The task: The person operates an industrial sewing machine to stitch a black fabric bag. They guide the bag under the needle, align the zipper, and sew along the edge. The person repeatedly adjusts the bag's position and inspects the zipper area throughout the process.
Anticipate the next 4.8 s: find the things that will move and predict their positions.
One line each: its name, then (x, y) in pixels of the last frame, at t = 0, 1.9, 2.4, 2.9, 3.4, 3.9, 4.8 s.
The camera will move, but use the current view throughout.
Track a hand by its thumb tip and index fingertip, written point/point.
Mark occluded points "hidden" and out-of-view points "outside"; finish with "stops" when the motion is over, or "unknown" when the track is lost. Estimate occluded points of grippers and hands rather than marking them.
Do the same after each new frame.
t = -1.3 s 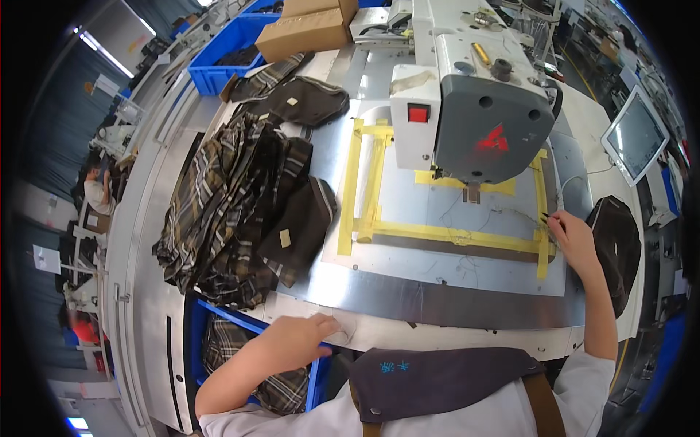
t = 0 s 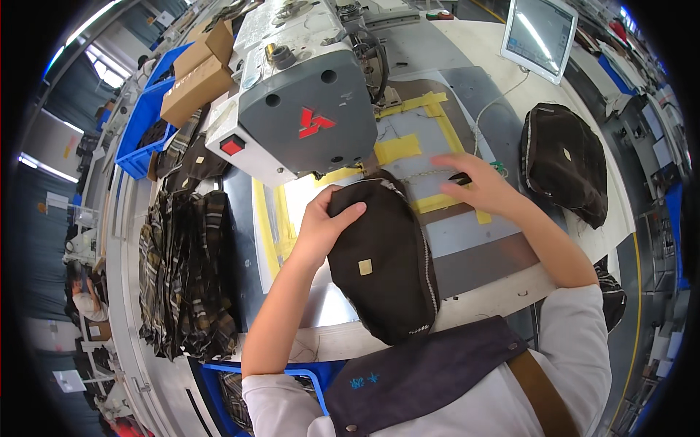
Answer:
left hand: (363, 203)/(357, 196) (367, 212)/(364, 203) (369, 208)/(365, 199) (372, 211)/(368, 203) (368, 208)/(363, 202) (370, 214)/(366, 204) (369, 213)/(365, 210)
right hand: (446, 186)/(439, 165) (382, 196)/(391, 200) (383, 202)/(392, 198) (383, 200)/(390, 199) (383, 192)/(385, 192) (384, 206)/(384, 202) (381, 205)/(383, 205)

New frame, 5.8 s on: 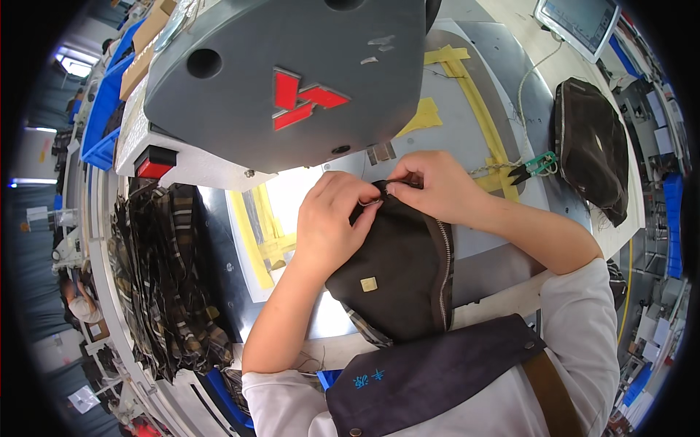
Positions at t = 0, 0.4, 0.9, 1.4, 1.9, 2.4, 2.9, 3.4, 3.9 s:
black zippered fabric bag: (393, 268) (393, 270) (391, 269) (389, 266) (388, 269) (386, 267) (388, 266) (390, 261) (403, 254)
left hand: (371, 206)/(373, 195) (377, 201)/(370, 195) (372, 198)/(368, 193) (365, 191)/(360, 186) (367, 192)/(363, 187) (366, 190)/(362, 185) (368, 186)/(364, 181) (369, 180)/(362, 175) (369, 172)/(359, 169)
right hand: (393, 188)/(395, 185) (390, 198)/(392, 193) (388, 190)/(393, 191) (387, 190)/(394, 185) (382, 189)/(388, 185) (387, 193)/(390, 184) (389, 191)/(396, 181) (397, 176)/(401, 170) (397, 162)/(398, 152)

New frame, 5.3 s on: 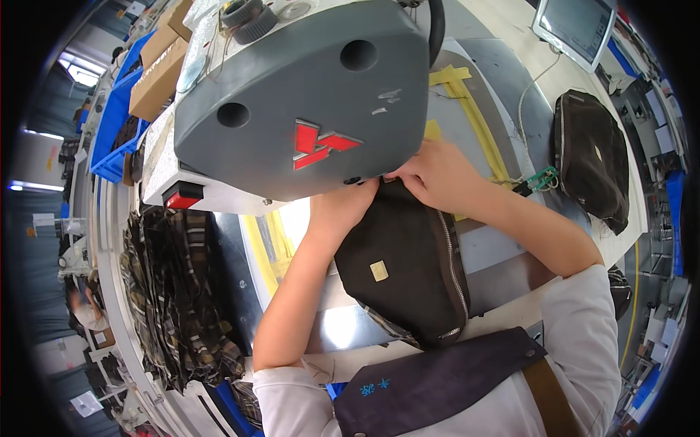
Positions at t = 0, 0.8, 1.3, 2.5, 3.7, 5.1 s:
black zippered fabric bag: (402, 261) (406, 266) (405, 265) (391, 266) (385, 267) (385, 267)
left hand: (377, 172)/(365, 163) (372, 204)/(370, 186) (375, 209)/(376, 185) (369, 212)/(378, 187) (361, 206)/(374, 187) (359, 211)/(376, 184)
right hand: (405, 174)/(394, 171) (404, 190)/(387, 178) (403, 177)/(409, 166) (404, 171)/(402, 162) (403, 180)/(401, 178) (410, 197)/(394, 178)

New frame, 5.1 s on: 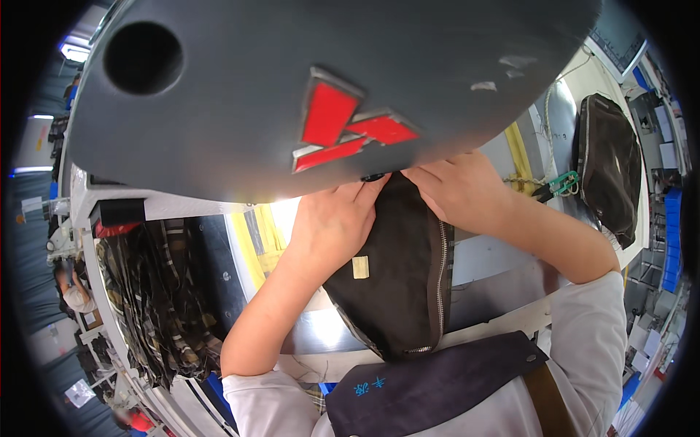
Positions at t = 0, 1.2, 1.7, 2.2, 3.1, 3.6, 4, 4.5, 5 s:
black zippered fabric bag: (390, 265) (394, 267) (387, 261) (388, 259) (385, 271) (392, 266) (391, 262) (392, 256) (396, 283)
left hand: (364, 197)/(386, 169) (438, 207)/(415, 174) (437, 207)/(410, 172) (445, 206)/(417, 166) (450, 221)/(428, 173) (347, 200)/(334, 179) unknown
right hand: (425, 187)/(409, 164) (416, 164)/(399, 139) (568, 72)/(567, 61) (567, 60)/(565, 49) (430, 170)/(406, 161) (433, 163)/(403, 159) (435, 163)/(403, 156) (415, 166)/(406, 147) (421, 204)/(422, 193)

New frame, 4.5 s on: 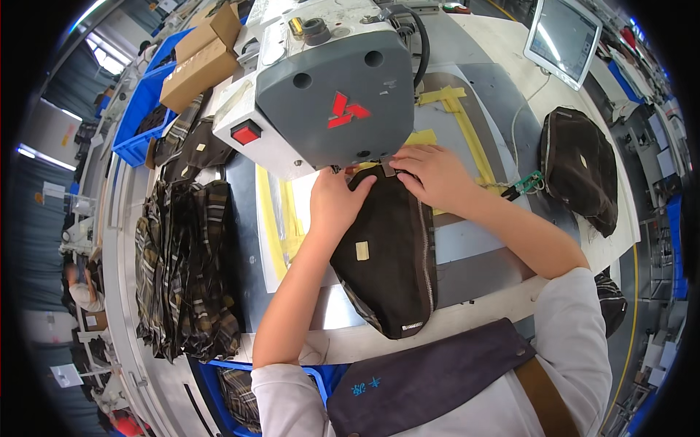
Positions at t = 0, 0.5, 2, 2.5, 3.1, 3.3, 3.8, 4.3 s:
black zippered fabric bag: (388, 251) (389, 263) (391, 267) (387, 271) (388, 267) stops
left hand: (365, 181)/(350, 175) (380, 207)/(372, 200) (382, 216)/(386, 205) (383, 217)/(384, 206) (378, 215)/(377, 208) (377, 213)/(377, 201) (379, 219)/(378, 210) (383, 218)/(380, 206)
right hand: (404, 178)/(397, 166) (407, 203)/(408, 195) (399, 204)/(403, 202) (396, 202)/(404, 207) (400, 205)/(407, 204) (398, 206)/(402, 202) stops

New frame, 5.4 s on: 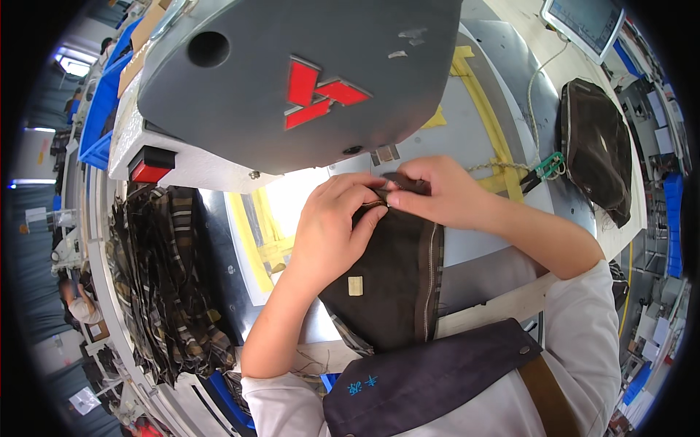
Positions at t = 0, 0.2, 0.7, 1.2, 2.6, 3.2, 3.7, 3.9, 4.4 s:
left hand: (380, 210)/(374, 205) (379, 209)/(371, 202) (374, 205)/(364, 198) (378, 207)/(371, 194) (379, 208)/(372, 201) (373, 201)/(369, 195) stops
right hand: (395, 200)/(403, 198) (395, 198)/(403, 197) (397, 194)/(398, 184) (401, 203)/(398, 198) (394, 205)/(397, 198) (393, 200)/(396, 192) (391, 194)/(396, 189) (389, 191)/(393, 187) (396, 200)/(403, 191)

